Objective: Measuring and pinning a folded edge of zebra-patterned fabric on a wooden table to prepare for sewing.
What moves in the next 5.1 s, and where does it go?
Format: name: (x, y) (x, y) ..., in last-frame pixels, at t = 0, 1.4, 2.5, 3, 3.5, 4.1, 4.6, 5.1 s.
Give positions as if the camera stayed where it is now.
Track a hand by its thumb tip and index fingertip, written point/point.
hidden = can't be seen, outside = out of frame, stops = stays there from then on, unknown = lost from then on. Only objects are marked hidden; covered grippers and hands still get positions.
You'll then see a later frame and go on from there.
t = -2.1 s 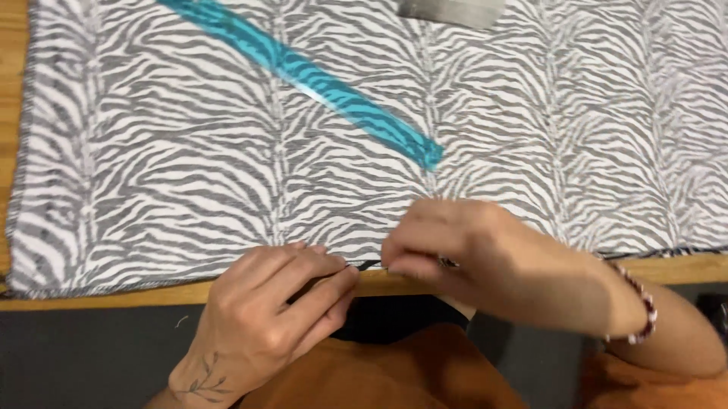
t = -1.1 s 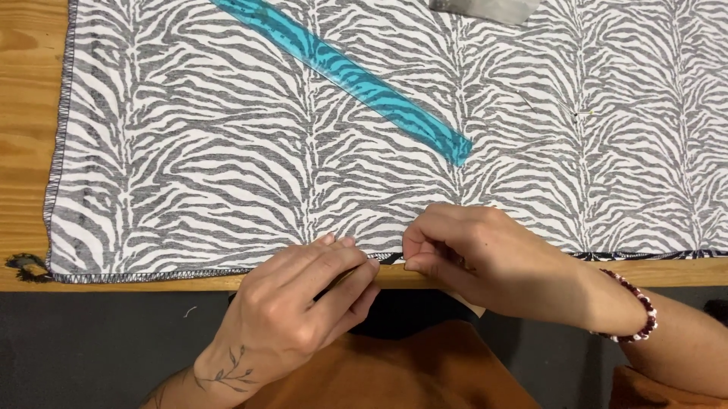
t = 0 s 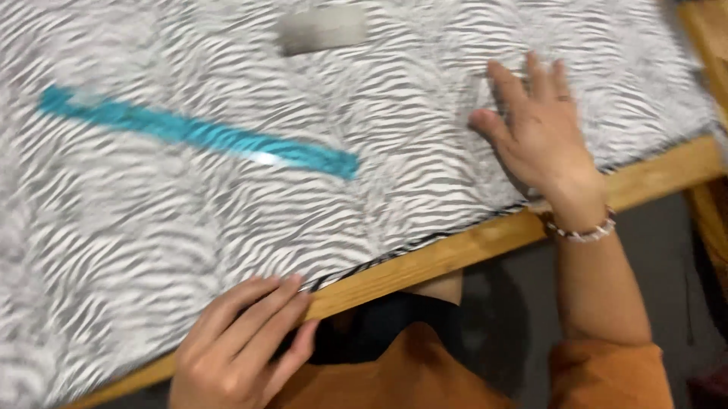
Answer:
zebra-patterned fabric: (330, 148) (223, 205) (184, 221) (161, 222) (132, 228) (98, 230) (78, 232) (90, 236)
left hand: (312, 314)/(304, 297) (181, 333)/(174, 323) (123, 357)/(134, 349) (72, 382)/(75, 377) (29, 396)/(49, 389) (7, 403)/(23, 396) outside outside
right hand: (472, 114)/(488, 66) (291, 316)/(274, 308) (266, 317)/(203, 332) (218, 383)/(192, 340) (188, 398)/(144, 357) outside/(97, 375) outside/(57, 385) outside/(30, 397)

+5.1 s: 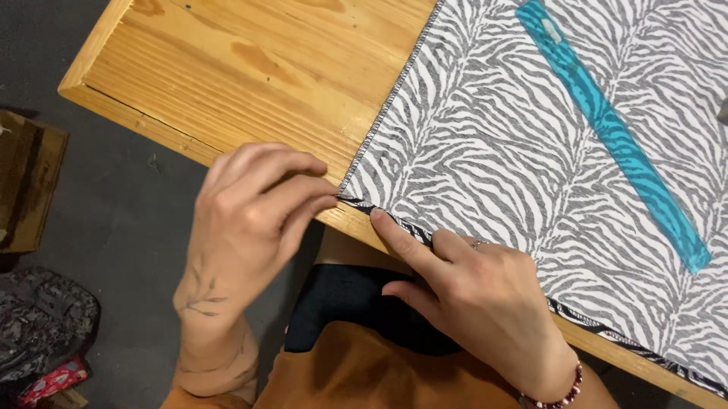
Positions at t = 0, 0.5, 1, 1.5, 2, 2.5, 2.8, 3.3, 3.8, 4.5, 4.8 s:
translucent blue ruler: (614, 135) (614, 135) (614, 135) (644, 160) (569, 174) (568, 174) (570, 173) (573, 167) (484, 130) stops
zebra-patterned fabric: (557, 159) (583, 169) (628, 207) (621, 216) (598, 206) (588, 202) (593, 202) (590, 195) (560, 180) (556, 172) (560, 174)
left hand: (339, 200)/(333, 184) (308, 163)/(301, 153) (459, 288)/(470, 264) (519, 326)/(528, 295) (504, 307)/(507, 285) (498, 304)/(504, 283) (498, 305)/(504, 285) (433, 272)/(430, 246) (423, 274)/(415, 242) (421, 270)/(411, 236) (421, 271)/(413, 236)
right hand: (381, 283)/(377, 215) (392, 292)/(400, 225) (616, 221)/(636, 180) (637, 183)/(642, 175) (546, 211)/(564, 163) (537, 216)/(563, 171) (540, 218)/(562, 170) (544, 214)/(556, 162) (463, 168)/(476, 119) (456, 171)/(473, 122) (455, 170)/(477, 127)

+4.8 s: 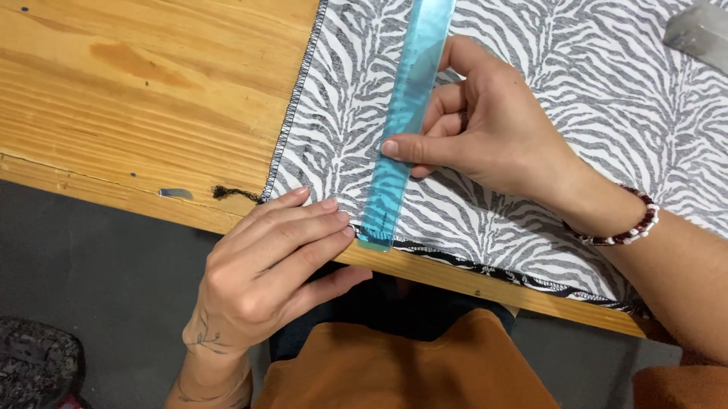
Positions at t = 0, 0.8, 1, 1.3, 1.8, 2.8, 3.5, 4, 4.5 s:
translucent blue ruler: (409, 97) (479, 45) stops
zebra-patterned fabric: (500, 136) (574, 158) (577, 162) (580, 167) (605, 165) hidden (663, 134) (631, 145) (594, 147)
sewing pin: hidden hidden hidden hidden hidden hidden (713, 180) (518, 280) (508, 262)
left hand: (371, 269)/(353, 235) (389, 258)/(352, 242) (398, 258)/(352, 241) (435, 271)/(395, 240) (469, 288)/(468, 267) unknown
right hand: (389, 149)/(405, 95) (489, 296)/(467, 282) (491, 303)/(477, 279) (490, 303)/(474, 273) (622, 228)/(616, 195) (723, 156)/(704, 145) (727, 188)/outside (546, 288)/(545, 284) (528, 268)/(528, 279)

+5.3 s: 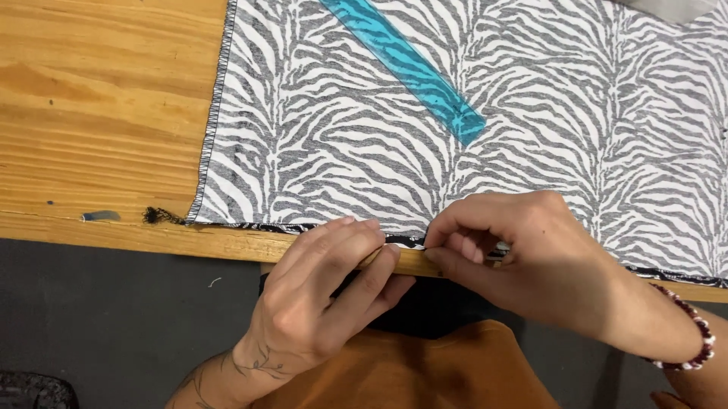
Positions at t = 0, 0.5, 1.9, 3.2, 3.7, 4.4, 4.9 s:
zebra-patterned fabric: (466, 127) (466, 128) outside (367, 71) (377, 70) (383, 74) (369, 77)
sewing pin: hidden hidden hidden (340, 249) (281, 235) (281, 233) (271, 228)
left hand: (405, 278)/(387, 255) (407, 280)/(391, 250) (562, 216)/(571, 176) (242, 225)/(209, 232) (231, 212)/(216, 221) (208, 216)/(228, 224) (186, 231)/(211, 221)
right hand: (437, 252)/(439, 262) (425, 244)/(428, 254) (707, 129)/(708, 144) (358, 252)/(351, 245) (317, 252)/(291, 235) (300, 231)/(296, 229) (287, 228)/(284, 229)

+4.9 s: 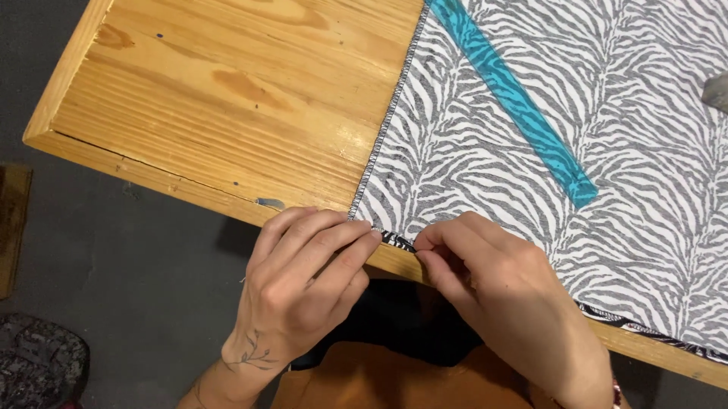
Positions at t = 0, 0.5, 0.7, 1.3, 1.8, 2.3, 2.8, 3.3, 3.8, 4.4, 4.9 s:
zebra-patterned fabric: (552, 148) (548, 156) (553, 157) (554, 153) (548, 152) (550, 156) (546, 159) (541, 161) (547, 159) (553, 164) (547, 165)
sewing pin: (412, 251) (404, 252) (403, 251) (397, 254) hidden hidden hidden hidden hidden hidden hidden
left hand: (352, 240)/(376, 236) (397, 274)/(391, 245) (395, 271)/(389, 243) (399, 272)/(391, 248) (349, 234)/(338, 215) (315, 234)/(293, 241) (323, 223)/(318, 228) (341, 239)/(339, 247) (342, 231)/(337, 242) (359, 235)/(358, 241) (359, 239)/(360, 240)
right hand: (428, 254)/(424, 254) (417, 251)/(420, 251) (416, 248)/(421, 247) (404, 251)/(426, 229) (460, 311)/(464, 288) (417, 255)/(406, 245) (321, 225)/(309, 215) (367, 232)/(359, 227) (376, 236)/(371, 225) (400, 246)/(379, 229) (404, 254)/(402, 247)

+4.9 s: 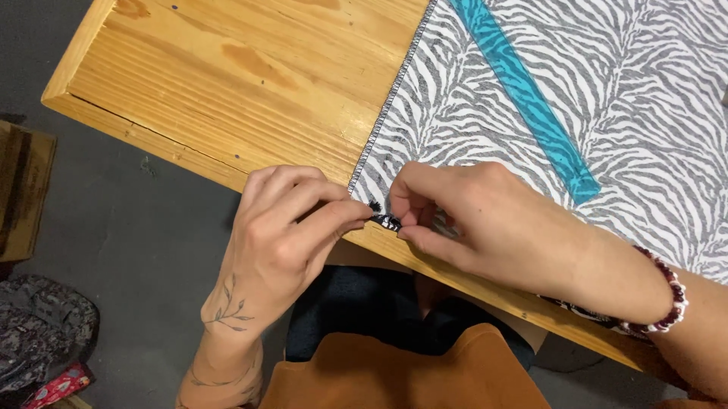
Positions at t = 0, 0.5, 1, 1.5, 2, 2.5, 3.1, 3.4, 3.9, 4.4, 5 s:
zebra-patterned fabric: (557, 148) (566, 144) (557, 145) (559, 150) (560, 156) stops
left hand: (362, 211)/(363, 212) (364, 204)/(351, 216) (361, 214)/(328, 244) (362, 215)/(329, 245) (355, 204)/(339, 224) (342, 195)/(363, 215) (353, 199)/(365, 213) (355, 201)/(365, 215) (360, 203)/(364, 207) (361, 207)/(375, 196) (361, 240)/(375, 224)
right hand: (406, 231)/(405, 223) (452, 193)/(444, 190) (387, 198)/(382, 195) (369, 201)/(369, 191) (381, 212)/(392, 206) (398, 227)/(398, 222) (397, 251)/(388, 230) (391, 251)/(389, 216) (389, 227)/(395, 228) (396, 234)/(386, 221) (417, 236)/(375, 222)

